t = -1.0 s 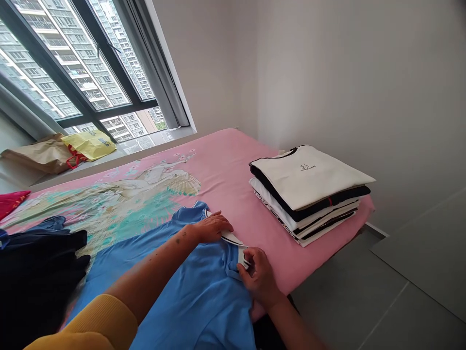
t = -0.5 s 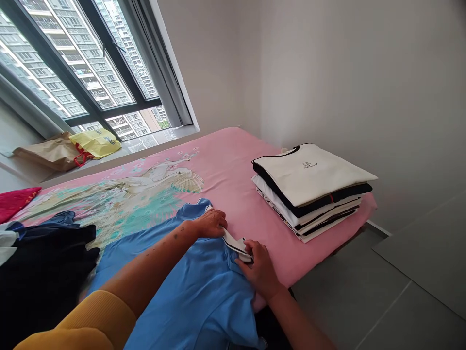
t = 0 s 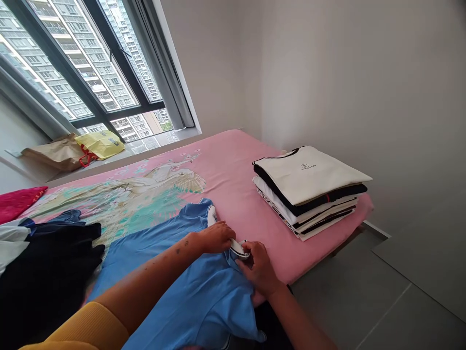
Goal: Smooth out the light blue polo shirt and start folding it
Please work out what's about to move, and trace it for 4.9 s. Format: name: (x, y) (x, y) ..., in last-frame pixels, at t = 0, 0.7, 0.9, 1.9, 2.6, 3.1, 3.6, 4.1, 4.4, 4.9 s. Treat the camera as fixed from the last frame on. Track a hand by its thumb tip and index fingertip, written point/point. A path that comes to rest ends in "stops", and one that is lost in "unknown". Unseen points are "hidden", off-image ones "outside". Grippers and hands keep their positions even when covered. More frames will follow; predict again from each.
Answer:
light blue polo shirt: (183, 282) (180, 287) (174, 279) (161, 296) (156, 307) (162, 298) (162, 300) (171, 292) (167, 295) (166, 279)
left hand: (228, 243)/(234, 247) (235, 232)/(243, 236) (248, 225)/(254, 222) (249, 326)/(255, 327) outside outside/(145, 349) (125, 348)/(120, 323) (125, 349)/(119, 325) (127, 348)/(120, 325) (188, 277)/(191, 280)
right hand: (242, 259)/(243, 249) (242, 247)/(240, 245) (247, 244)/(249, 246) (241, 244)/(244, 238) (248, 235)/(249, 229) (230, 274)/(230, 255) (209, 233)/(206, 231) (213, 212)/(219, 208) (214, 206)/(215, 203) (204, 204)/(206, 203)

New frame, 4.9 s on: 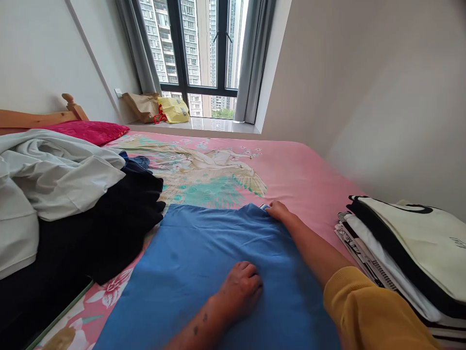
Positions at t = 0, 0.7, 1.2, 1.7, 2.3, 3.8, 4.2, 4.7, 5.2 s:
light blue polo shirt: (218, 267) (220, 262) (228, 259) (229, 265) (229, 273) (218, 261) (217, 256) (217, 256) (229, 254)
left hand: (259, 287)/(259, 291) (265, 288)/(267, 257) (268, 276)/(266, 248) unknown
right hand: (267, 206)/(268, 205) (276, 197)/(277, 193) (300, 223)/(301, 231) unknown

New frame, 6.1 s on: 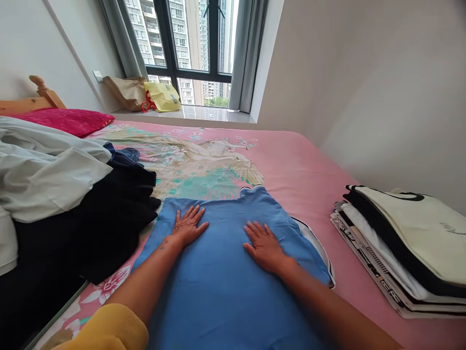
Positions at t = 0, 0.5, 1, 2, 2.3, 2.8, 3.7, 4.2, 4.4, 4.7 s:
light blue polo shirt: (229, 261) (226, 270) (232, 281) (236, 284) (236, 284) (236, 284) (231, 281) (237, 292) (234, 293) (239, 290)
left hand: (205, 223)/(204, 209) (198, 280)/(196, 253) outside/(125, 317) outside outside/(110, 349) outside outside outside outside outside
right hand: (246, 241)/(246, 227) (272, 252)/(276, 233) (315, 316)/(306, 287) outside (347, 347)/(323, 334) outside outside outside outside outside

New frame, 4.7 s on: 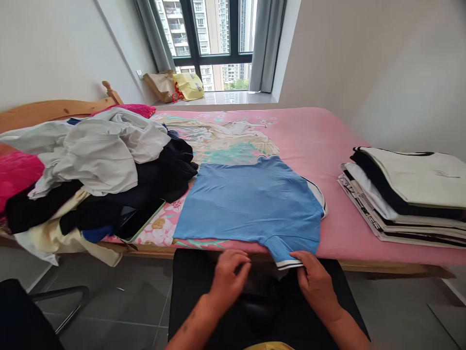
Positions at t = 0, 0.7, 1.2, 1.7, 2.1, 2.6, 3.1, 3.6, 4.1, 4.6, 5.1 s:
light blue polo shirt: (251, 204) (243, 196) (244, 186) (242, 186) (242, 185) (243, 185) (244, 186) (244, 188) (244, 188) (243, 187) (239, 184)
left hand: (248, 263)/(248, 259) (177, 225)/(180, 221) (191, 191)/(189, 191) unknown
right hand: (301, 264)/(290, 253) (296, 226)/(293, 222) (295, 174)/(295, 173) (301, 197)/(302, 198) (299, 198)/(301, 202) (305, 200)/(306, 202) (298, 202)/(303, 206) (299, 210)/(304, 218) (298, 214)/(302, 217) (300, 215)/(303, 212) (300, 216)/(300, 209)

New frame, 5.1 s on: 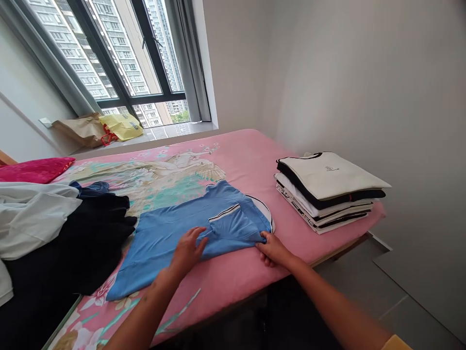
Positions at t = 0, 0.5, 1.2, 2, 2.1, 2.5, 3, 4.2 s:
light blue polo shirt: (189, 231) (197, 226) (200, 224) (195, 230) (193, 231) (192, 231) (195, 227) (201, 270)
left hand: (205, 237)/(206, 228) (238, 210)/(236, 209) (225, 211)/(226, 212) (228, 215)/(223, 206) (226, 215)/(221, 212) (220, 217)/(219, 213) (211, 261)/(214, 245) outside/(143, 335)
right hand: (257, 245)/(256, 236) (258, 244)/(255, 238) (267, 233)/(263, 235) (265, 233)/(264, 235) (265, 233)/(264, 234) (263, 235)/(264, 234) (261, 253)/(252, 242) (285, 281)/(268, 274)

